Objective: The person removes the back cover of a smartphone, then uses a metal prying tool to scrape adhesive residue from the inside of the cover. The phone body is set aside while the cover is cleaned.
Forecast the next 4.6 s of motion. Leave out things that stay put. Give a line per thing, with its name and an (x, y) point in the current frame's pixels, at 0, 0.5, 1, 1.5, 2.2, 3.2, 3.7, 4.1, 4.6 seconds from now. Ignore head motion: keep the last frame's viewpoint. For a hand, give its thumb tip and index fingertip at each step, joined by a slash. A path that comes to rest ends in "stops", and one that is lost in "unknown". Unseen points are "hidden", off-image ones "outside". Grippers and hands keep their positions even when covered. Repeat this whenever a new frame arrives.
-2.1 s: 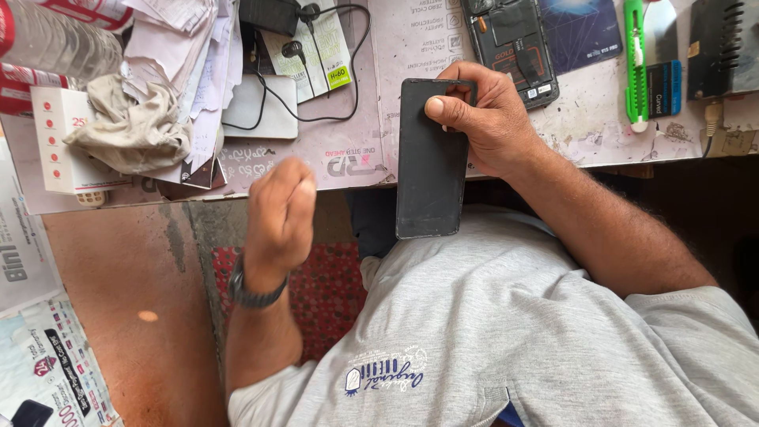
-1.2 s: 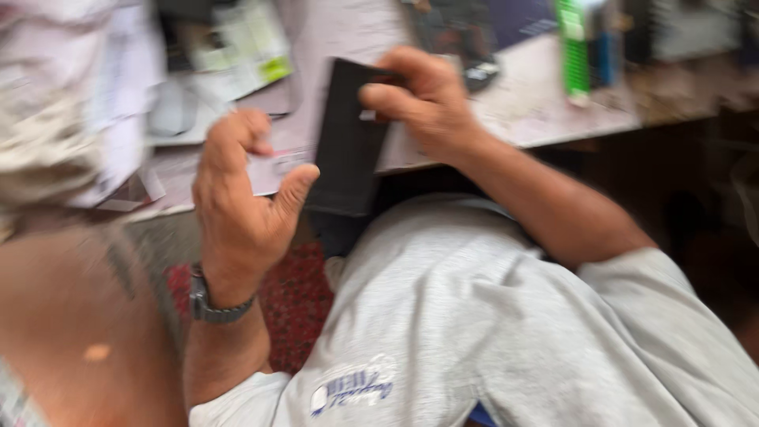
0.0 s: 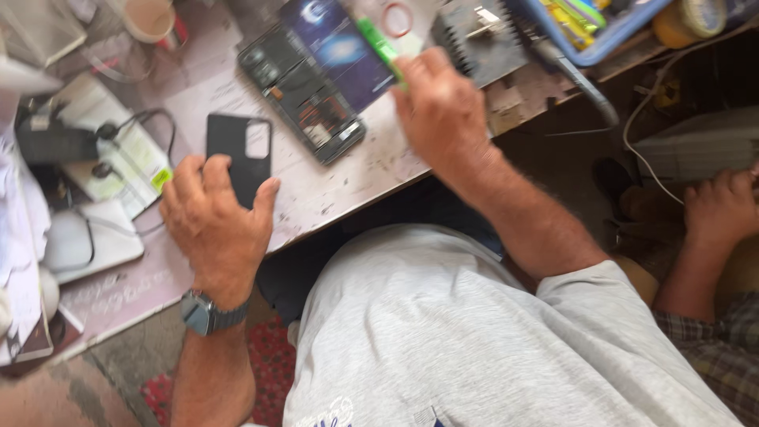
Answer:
black phone back cover: (238, 170) (236, 174) (225, 184) (231, 183) (238, 176) (249, 165) (263, 187) (260, 191) (250, 209)
flat metal scraping blade: hidden hidden hidden hidden hidden hidden (386, 134) (367, 116) (348, 145)
green utility knife: (389, 57) (407, 60) stops
green and purple toothbrush: hidden outside outside outside (503, 14) hidden hidden hidden hidden
left hand: (276, 185)/(227, 162) (265, 198)/(229, 175) (251, 208)/(218, 196) (256, 205)/(222, 192) (266, 196)/(231, 183) (279, 186)/(244, 173) (297, 192)/(220, 156) (294, 210)/(239, 163) (290, 222)/(266, 179)
right hand: (393, 95)/(396, 65) (620, 60)/(635, 37) outside (559, 3)/outside outside outside (371, 152)/(379, 147) (347, 122)/(355, 116) (326, 157)/(330, 150)

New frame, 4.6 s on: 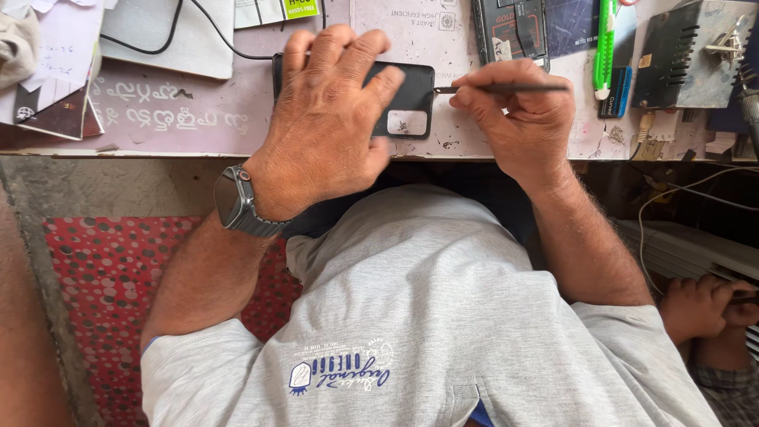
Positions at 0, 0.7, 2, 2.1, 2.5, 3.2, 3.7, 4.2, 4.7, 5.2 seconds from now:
flat metal scraping blade: (500, 89) (509, 54) (507, 49) (506, 52) (501, 62) (492, 66) (500, 58) (496, 63) (496, 57) (488, 66)
right hand: (467, 89)/(475, 83) (459, 66)/(475, 56) (447, 69)/(459, 66) (445, 73)/(457, 69) (444, 77)/(457, 73) (438, 82)/(452, 80) (440, 74)/(453, 72) (438, 77)/(452, 74) (435, 78)/(448, 77) (433, 90)/(446, 92)

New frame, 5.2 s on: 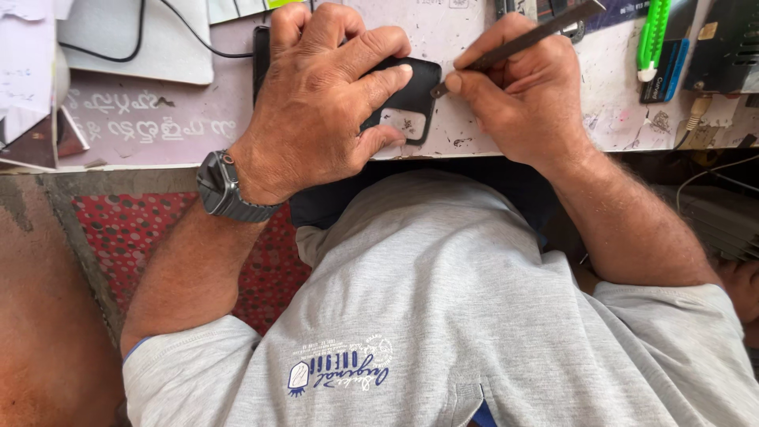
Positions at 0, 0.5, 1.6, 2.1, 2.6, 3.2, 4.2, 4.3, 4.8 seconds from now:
flat metal scraping blade: (516, 47) (503, 75) (499, 79) (501, 77) (487, 98) (499, 81) (505, 92) stops
right hand: (451, 76)/(466, 79) (444, 90)/(459, 89) (440, 107)/(454, 106) (440, 103)/(455, 102) (437, 114)/(451, 111) (439, 99)/(456, 101) (446, 93)/(464, 97) stops

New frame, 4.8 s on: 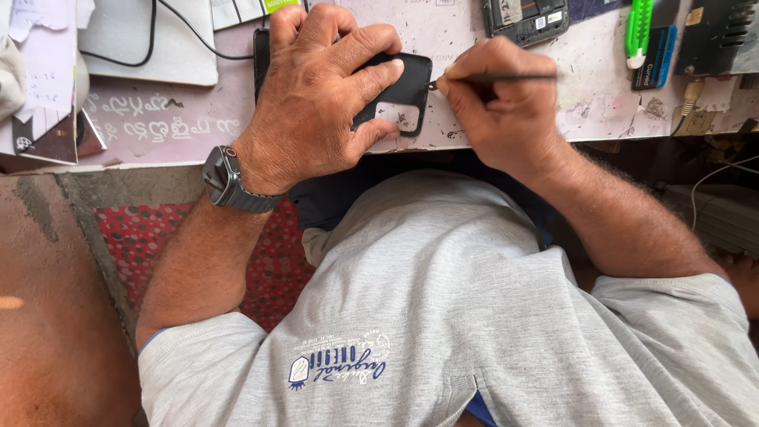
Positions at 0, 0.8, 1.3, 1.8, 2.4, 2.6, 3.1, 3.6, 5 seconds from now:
black phone back cover: (342, 82) (341, 83) (336, 76) (332, 84) (361, 91) (363, 120) (357, 132) (351, 142) (137, 99)
flat metal scraping blade: (493, 79) (480, 83) (460, 71) (547, 56) (489, 8) outside (446, 40) (471, 34) hidden
left hand: (388, 136)/(391, 77) (388, 133)/(393, 71) (381, 125)/(388, 64) (385, 122)/(379, 36) (353, 39)/(352, 44) (353, 63)/(355, 62) (359, 79)/(361, 75) (345, 85)/(350, 81) (62, 40)/(73, 62)
right hand: (437, 86)/(455, 91) (436, 85)/(444, 88) (422, 87)/(430, 83) (486, 89)/(480, 91) (450, 61)/(447, 54) (442, 40)/(440, 34) (404, 43)/(421, 47) (443, 50)/(442, 61) (429, 3)/(420, 10)

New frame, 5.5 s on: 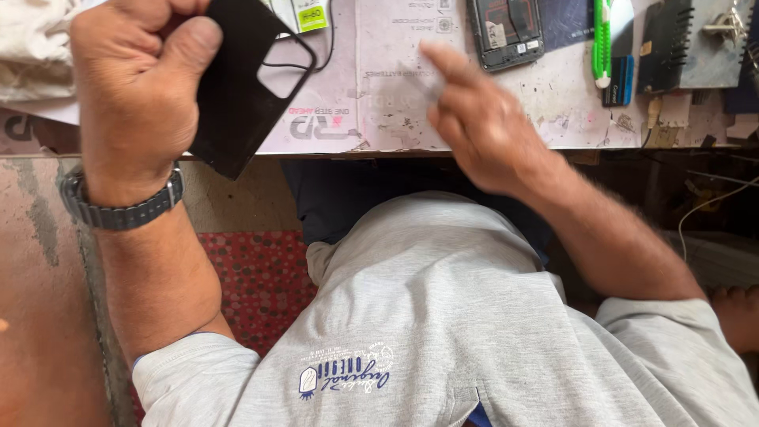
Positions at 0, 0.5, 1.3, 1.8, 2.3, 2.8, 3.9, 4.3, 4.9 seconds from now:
black phone back cover: (241, 81) (310, 81) (360, 79) (356, 86) (352, 82) (353, 82) (350, 67) (350, 76) (350, 76)
flat metal scraping blade: (429, 95) (514, 135) (566, 50) (515, 81) (500, 88) (514, 102) (466, 75) (455, 91) (506, 76)
left hand: (208, 19)/(211, 40) (301, 26)/(297, 49) (398, 110)/(391, 53) (385, 130)/(392, 85) (392, 136)/(390, 85) (394, 132)/(392, 84) (432, 102)/(425, 49) (450, 58)/(445, 68) (442, 53)/(439, 67)
right hand: (415, 131)/(427, 133) (488, 156)/(500, 164) (505, 72)/(496, 73) (472, 93)/(483, 87) (463, 91)/(465, 86) (472, 106)/(476, 93) (442, 119)/(439, 88) (483, 126)/(463, 88) (520, 81)/(515, 62)

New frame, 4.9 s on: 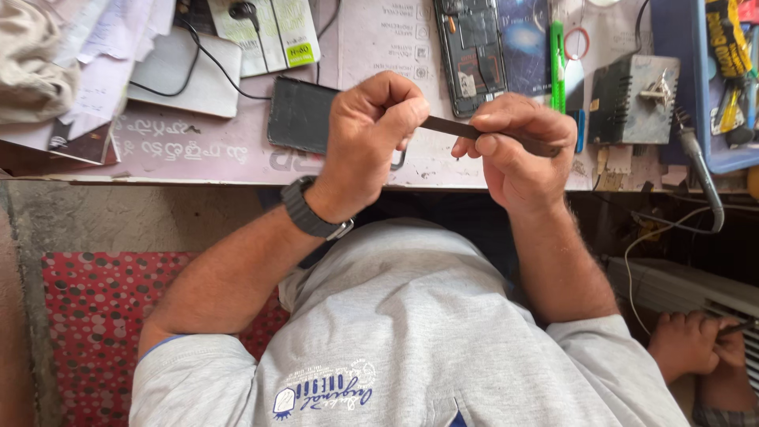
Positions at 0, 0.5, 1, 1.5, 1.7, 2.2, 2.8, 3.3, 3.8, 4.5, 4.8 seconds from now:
flat metal scraping blade: (480, 133) (496, 118) (479, 95) (455, 97) (456, 98) (453, 113) (467, 105) (465, 106) (462, 111) (458, 115) (457, 117)
left hand: (425, 108)/(422, 120) (433, 117)/(434, 114) (399, 130)/(391, 117) (388, 155)/(386, 126) (385, 156)/(384, 131) (391, 147)/(386, 137) (385, 145)/(378, 140) stops
right hand: (492, 137)/(488, 121) (504, 120)/(499, 108) (450, 110)/(459, 103) (432, 112)/(445, 100) (431, 113)/(446, 101) (423, 130)/(437, 119) (431, 122)/(444, 112) (427, 123)/(443, 118) (424, 127)/(441, 120) stops

